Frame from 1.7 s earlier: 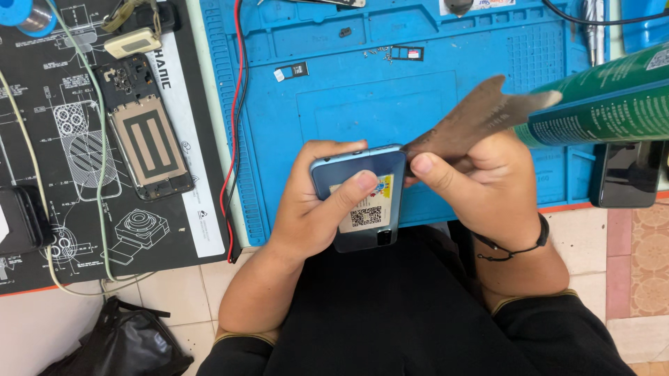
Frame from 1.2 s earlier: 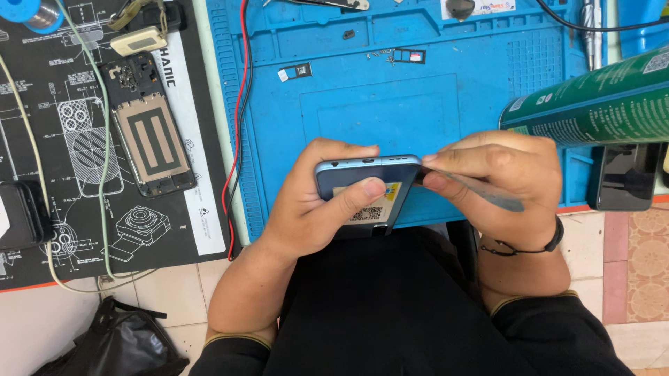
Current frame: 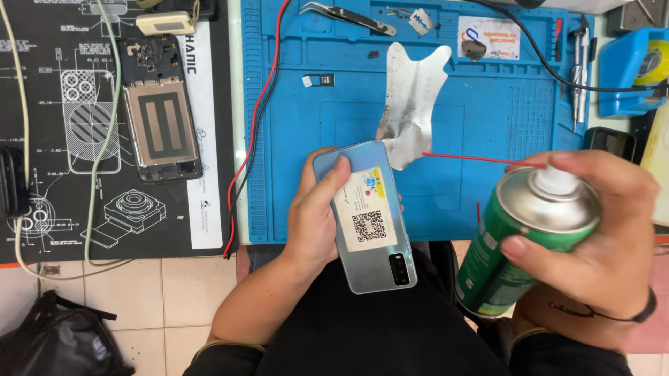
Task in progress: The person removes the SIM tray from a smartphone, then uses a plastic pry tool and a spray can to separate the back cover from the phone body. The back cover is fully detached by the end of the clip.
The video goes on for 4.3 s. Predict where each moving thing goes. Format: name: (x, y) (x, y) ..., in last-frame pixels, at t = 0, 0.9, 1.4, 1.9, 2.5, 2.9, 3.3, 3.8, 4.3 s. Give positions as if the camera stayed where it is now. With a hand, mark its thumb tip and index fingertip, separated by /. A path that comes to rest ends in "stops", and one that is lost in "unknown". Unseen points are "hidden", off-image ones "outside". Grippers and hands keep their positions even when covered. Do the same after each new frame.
light blue smartphone with QR sticker: (364, 217) (365, 219) (366, 221) (383, 230) (389, 249) (391, 251) stops
thin metal pry tool: (412, 102) (410, 106) (409, 111) (432, 122) (458, 153) (472, 177) (468, 188) (465, 196) (449, 187)
green spray can with red straw: (523, 240) (549, 213) (596, 149) stops
left hand: (340, 160)/(352, 152) (339, 163)/(349, 153) (345, 165)/(353, 158) (361, 173)/(368, 168) (384, 201)/(385, 195) (400, 218)/(401, 207) (406, 227)/(408, 215) (405, 234)/(406, 222) (408, 235)/(404, 219)
right hand: (509, 244)/(566, 163) (541, 216)/(572, 155) (609, 160)/(632, 129) (603, 239)/(658, 223) (440, 188)/(439, 180) (449, 204)/(453, 202) (447, 213)/(452, 207) (444, 220)/(447, 211) (439, 212)/(443, 205)

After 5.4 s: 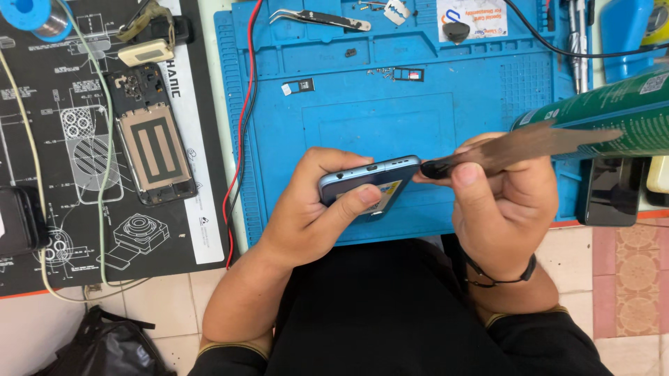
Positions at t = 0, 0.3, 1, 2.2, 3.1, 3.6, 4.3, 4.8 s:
light blue smartphone with QR sticker: (371, 188) (362, 188) (369, 196) (366, 220) (353, 209) (386, 216) hidden hidden
thin metal pry tool: (512, 148) (483, 174) (471, 223) (439, 253) (416, 228) (425, 188) (452, 158) (452, 156)
green spray can with red straw: (600, 117) (600, 117) (600, 117) (600, 117) (600, 117) (600, 117) (620, 245) (575, 218)
left hand: (372, 196)/(361, 168) (362, 200)/(349, 170) (365, 213)/(400, 196) (357, 227)/(374, 226) (382, 235)/(400, 198) (397, 193)/(393, 178) (425, 165)/(415, 153) (425, 166)/(416, 152)
right hand: (463, 165)/(465, 158) (439, 180)/(447, 174) (417, 204)/(425, 187) (388, 236)/(405, 214) (398, 218)/(405, 208) (545, 152)/(609, 120) (571, 279)/(592, 196) (526, 245)/(551, 163)

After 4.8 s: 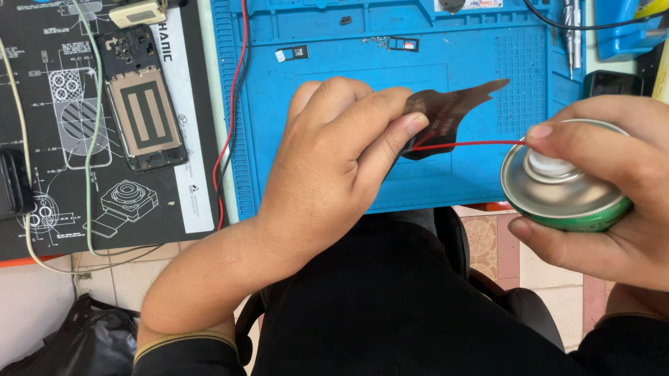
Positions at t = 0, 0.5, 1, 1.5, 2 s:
light blue smartphone with QR sticker: hidden hidden (384, 179) (360, 157) (363, 171)
thin metal pry tool: (444, 117) (442, 125) (435, 136) (420, 140) (424, 160)
green spray can with red straw: (567, 180) (608, 150) (581, 81) stops
left hand: (417, 128)/(409, 114) (414, 132)/(401, 120) (408, 145)/(399, 131) (395, 159)/(383, 130) (358, 181)/(387, 147)
right hand: (518, 218)/(544, 129) (562, 128)/(633, 66) (570, 86)/(627, 58) (409, 159)/(430, 152) (397, 177)/(404, 163)

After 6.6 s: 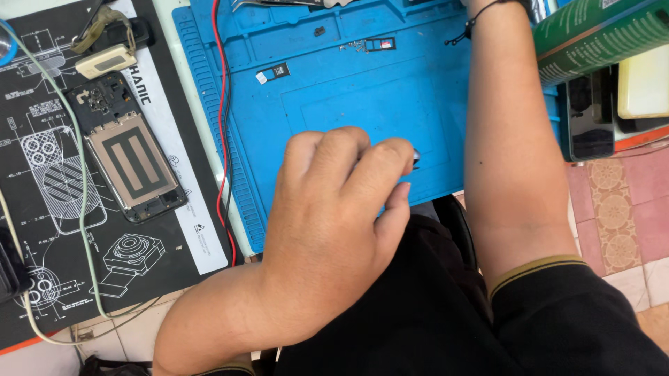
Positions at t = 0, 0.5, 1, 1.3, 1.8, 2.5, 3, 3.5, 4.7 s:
light blue smartphone with QR sticker: (412, 162) (393, 164) (340, 171) (347, 175) (359, 182) (356, 121) (370, 122) (369, 125) (375, 45)
green spray can with red straw: (601, 37) (601, 37) (601, 37) (601, 37) (601, 37) (601, 37) (601, 37) (601, 37) (635, 129)
white printed plastic card: hidden (437, 26) (452, 118) (448, 160) (446, 172) (443, 105) (444, 122) (452, 124) (463, 43)
left hand: (403, 185)/(411, 155) (392, 190)/(391, 161) (368, 175)/(335, 161) (374, 167)/(342, 176) (394, 171)/(367, 179) (395, 107)/(373, 116) (418, 110)/(389, 120) (444, 102)/(391, 135) outside/(391, 51)

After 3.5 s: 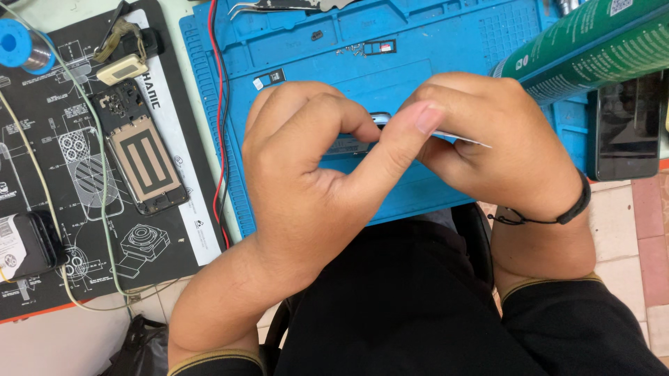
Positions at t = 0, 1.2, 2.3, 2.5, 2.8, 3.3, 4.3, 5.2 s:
light blue smartphone with QR sticker: (355, 136) (353, 58) (349, 68) (349, 77) (349, 84) (348, 91) (350, 98) (352, 101)
green spray can with red straw: (585, 47) (660, 156) (632, 68) (589, 17) (552, 40) stops
white printed plastic card: (452, 135) (444, 57) (446, 63) (444, 69) (447, 77) (448, 76) (444, 97) (441, 102)
left hand: (422, 119)/(366, 151) outside/(373, 63) (424, 17)/(366, 84) (425, 25)/(363, 91) (429, 32)/(366, 98) (420, 50)/(365, 110) (417, 66)/(364, 110) (420, 70)/(366, 110)
right hand: (415, 137)/(412, 127) (610, 181)/outside (627, 60)/outside (625, 2)/outside (578, 51)/outside (400, 109)/(412, 81) (396, 116)/(408, 99) (395, 119)/(408, 111)

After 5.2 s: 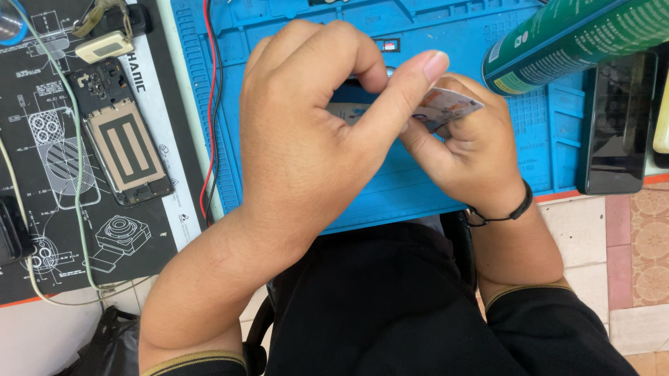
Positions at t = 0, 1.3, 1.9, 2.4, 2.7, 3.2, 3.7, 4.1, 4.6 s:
light blue smartphone with QR sticker: (353, 99) (340, 108) (341, 110) (342, 113) (348, 114) (354, 111) (358, 111) (353, 112) (352, 119)
white printed plastic card: (441, 106) (431, 126) (423, 132) (421, 136) (424, 137) (418, 139) (409, 146) (420, 152) (420, 156)
left hand: (429, 72)/(370, 110) (372, 102)/(361, 94) (369, 100)/(364, 101) (372, 104)/(365, 103) (391, 94)/(360, 109) (385, 106)/(367, 101) (390, 110)/(369, 97) (377, 118)/(367, 97) (372, 129)/(365, 109)
right hand: (394, 120)/(407, 113) (392, 130)/(406, 118) (389, 129)/(399, 118) (385, 137)/(393, 124) (386, 143)/(395, 127) (383, 144)/(391, 127) (383, 150)/(387, 136) (386, 153)/(399, 151) (385, 154)/(397, 151)

